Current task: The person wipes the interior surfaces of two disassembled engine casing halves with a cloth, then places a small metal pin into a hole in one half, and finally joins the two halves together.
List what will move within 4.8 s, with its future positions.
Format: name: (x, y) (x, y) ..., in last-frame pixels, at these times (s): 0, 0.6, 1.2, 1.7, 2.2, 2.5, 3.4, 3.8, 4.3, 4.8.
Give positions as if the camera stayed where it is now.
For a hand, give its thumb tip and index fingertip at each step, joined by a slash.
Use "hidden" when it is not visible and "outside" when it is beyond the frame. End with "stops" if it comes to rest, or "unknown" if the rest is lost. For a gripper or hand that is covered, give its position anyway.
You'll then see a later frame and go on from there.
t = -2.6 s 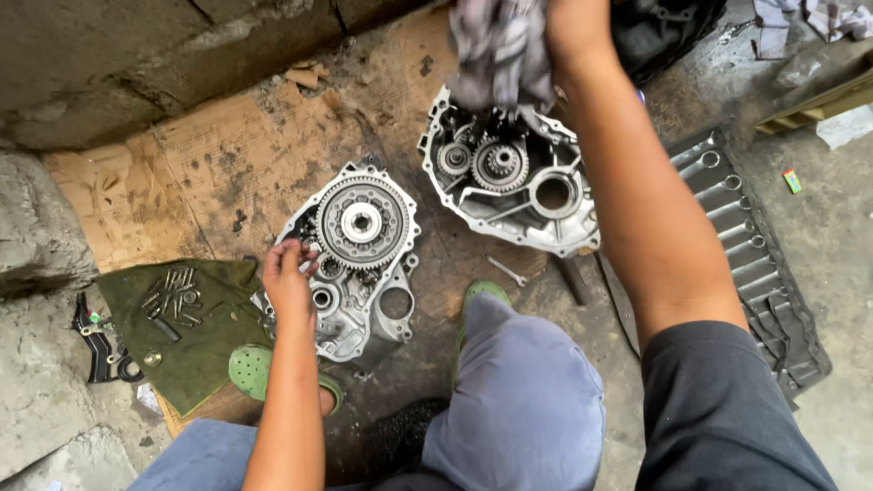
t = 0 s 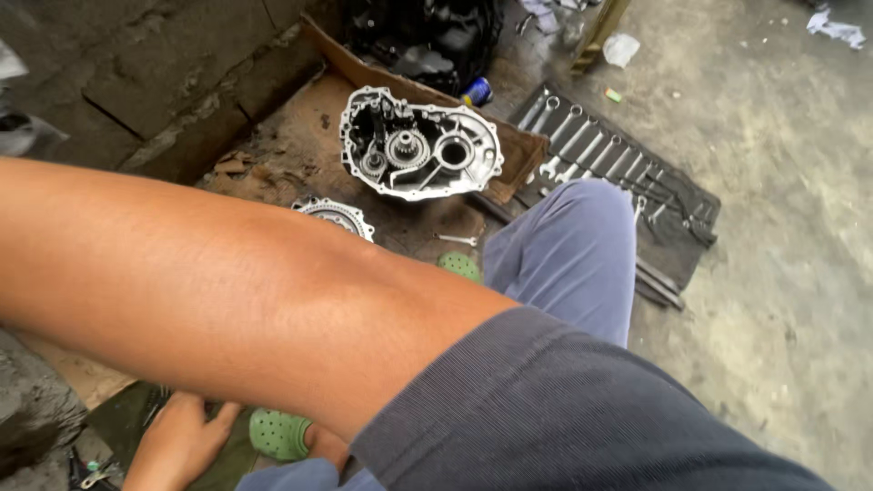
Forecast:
gray crumpled rag: hidden (367, 18) (595, 261) hidden hidden hidden hidden hidden hidden hidden
engine casing half with large gear: (334, 221) (334, 221) (334, 221) (334, 221) (299, 302) (304, 296) (294, 288) (293, 290) (317, 299) (321, 300)
left hand: (238, 397)/(215, 374) (217, 392)/(191, 384) (196, 398)/(177, 407) (220, 342)/(228, 361) (251, 331)/(269, 341) (261, 332)/(281, 341) (237, 331)/(260, 330) (224, 333)/(249, 340) (238, 326)/(257, 339) (269, 309)/(254, 309)
right hand: (155, 124)/(133, 71) (393, 30)/outside (549, 251)/(558, 245) (388, 102)/(386, 82) (352, 324)/(342, 302) (315, 224)/(333, 209) (334, 220)/(345, 218) (320, 222)/(333, 220) (355, 239)/(368, 240) (369, 258)/(387, 240)

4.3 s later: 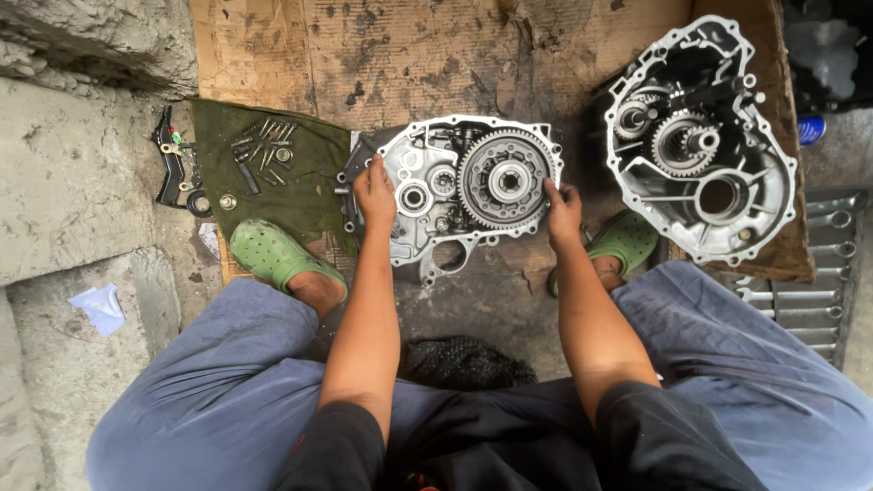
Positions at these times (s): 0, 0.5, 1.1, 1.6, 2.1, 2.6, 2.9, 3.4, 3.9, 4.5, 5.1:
small dark ring: hidden hidden hidden hidden (398, 210) (295, 271) (301, 255) (339, 261) (395, 248) (430, 253) (430, 257)
left hand: (373, 147)/(379, 175) (410, 154)/(397, 140) (410, 160)/(397, 147) (420, 160)/(399, 145) (395, 214)/(377, 207) (290, 288)/(266, 283) (287, 274)/(271, 266) (331, 283)/(312, 270) (392, 279)/(385, 252) (431, 283)/(433, 248) (427, 296)/(429, 261)
right hand: (544, 168)/(550, 174) (536, 199)/(565, 190) (534, 201)/(557, 188) (536, 199)/(561, 188) (430, 212)/(431, 199) (316, 272)/(310, 252) (327, 259)/(329, 245) (366, 253)/(370, 243) (407, 245)/(408, 237) (445, 242)/(438, 237) (444, 248)/(432, 244)

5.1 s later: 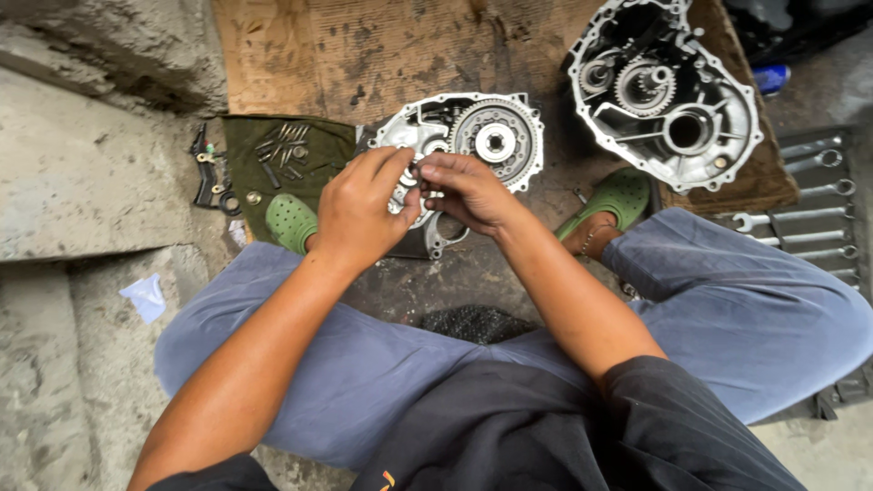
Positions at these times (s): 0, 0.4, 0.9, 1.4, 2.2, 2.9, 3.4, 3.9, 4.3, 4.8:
left hand: (414, 192)/(410, 152) (409, 192)/(399, 156) (338, 198)/(306, 152) (317, 210)/(284, 169) (331, 224)/(300, 180) (330, 226)/(301, 183) (331, 225)/(301, 182) (331, 226)/(303, 183) (346, 211)/(321, 170) (322, 205)/(293, 167)
right hand: (430, 170)/(420, 169) (422, 174)/(417, 174) (410, 172)/(419, 168) (414, 161)/(421, 160) (422, 190)/(418, 176) (421, 187)/(417, 174) (418, 182)/(415, 176) (418, 185)/(415, 175) (429, 181)/(426, 171) (418, 194)/(416, 176)

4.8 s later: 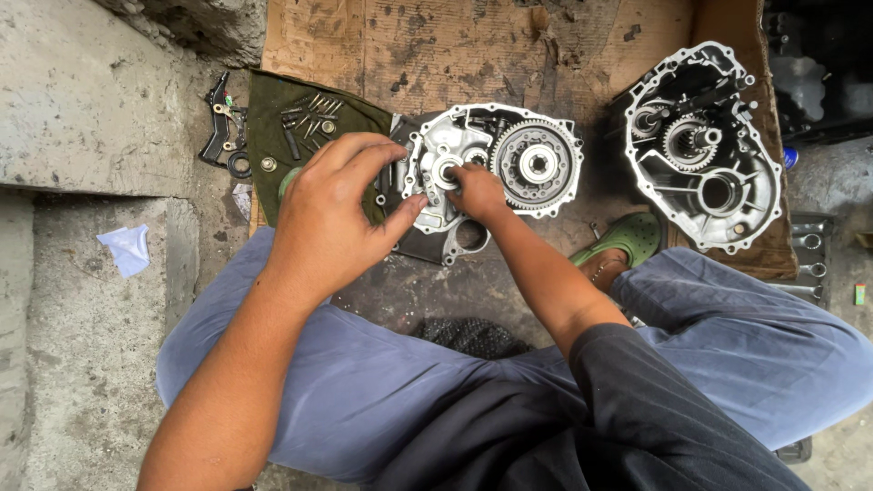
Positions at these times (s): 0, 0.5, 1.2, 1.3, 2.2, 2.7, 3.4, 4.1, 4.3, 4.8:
left hand: (421, 200)/(400, 153) (415, 205)/(396, 158) (418, 209)/(397, 162) (419, 211)/(398, 163) (422, 211)/(401, 163) (424, 212)/(404, 162) (409, 200)/(391, 156) (431, 126)/(414, 91) (453, 143)/(434, 108) (422, 154)/(414, 138)
right hand: (449, 195)/(450, 176) (446, 191)/(451, 175) (445, 192)/(452, 174) (446, 192)/(453, 174) (447, 192)/(454, 174) (447, 192)/(454, 175) (665, 63)/(681, 44) (841, 109)/(843, 103) (843, 103)/(830, 101) (816, 99)/(803, 99)

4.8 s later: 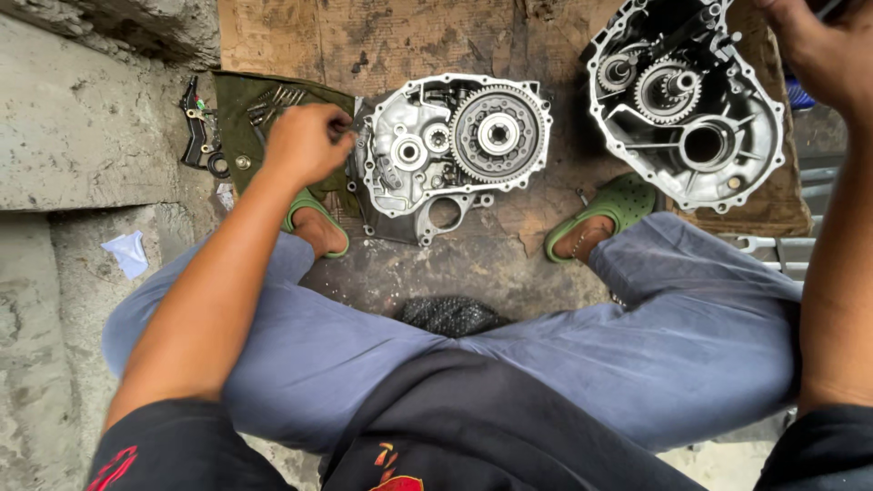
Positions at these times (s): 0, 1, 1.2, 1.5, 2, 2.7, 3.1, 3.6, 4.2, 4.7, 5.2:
small metal pin: (344, 130) (374, 157) (375, 166) (379, 187) (380, 201) (388, 210) (389, 212) (374, 178) (367, 128) (381, 185) (385, 202)
left hand: (353, 139)/(346, 122) (384, 145)/(379, 149) (387, 164)/(380, 161) (390, 190)/(383, 185) (393, 198)/(389, 194) (396, 200)/(389, 206) (396, 204)/(392, 205) (385, 171)/(378, 186) (376, 118)/(371, 116) (388, 176)/(384, 169) (392, 195)/(388, 185)

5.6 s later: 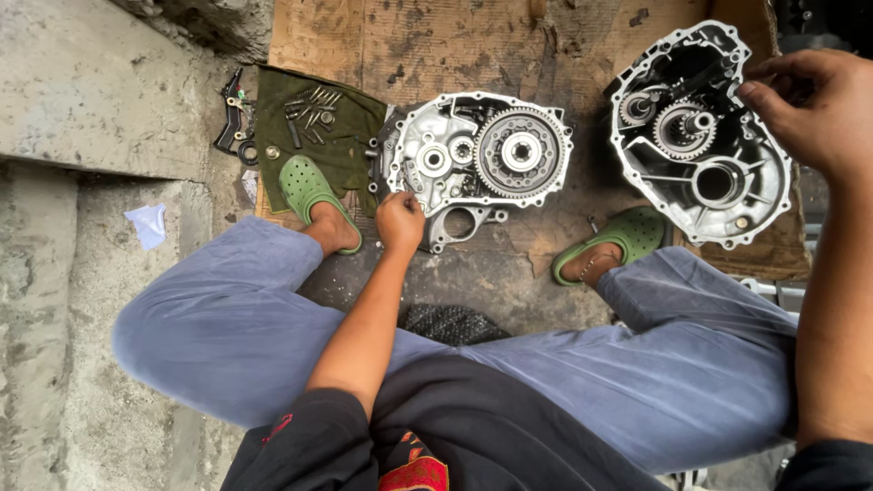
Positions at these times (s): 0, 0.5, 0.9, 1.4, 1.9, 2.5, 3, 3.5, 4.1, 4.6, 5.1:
small metal pin: (411, 203) (410, 213) (411, 206) (410, 200) (383, 194) (409, 212) (412, 207) (405, 202) (420, 205) (417, 205) hidden
left hand: (414, 195)/(413, 191) (416, 202)/(413, 198) (416, 198)/(413, 195) (416, 195)/(415, 192) (398, 185)/(396, 182) (416, 203)/(418, 202) (421, 199)/(419, 201) (400, 183)/(402, 187) (430, 198)/(425, 202) (423, 196)/(421, 202) (415, 174)/(420, 182)
right hand: (745, 87)/(758, 77) (738, 90)/(755, 78) (735, 100)/(749, 91) (744, 99)/(759, 87) (731, 96)/(741, 80) (733, 110)/(752, 98) (720, 109)/(735, 94) (688, 128)/(702, 113) (607, 106)/(625, 85) (643, 109)/(661, 89) (642, 114)/(661, 94)

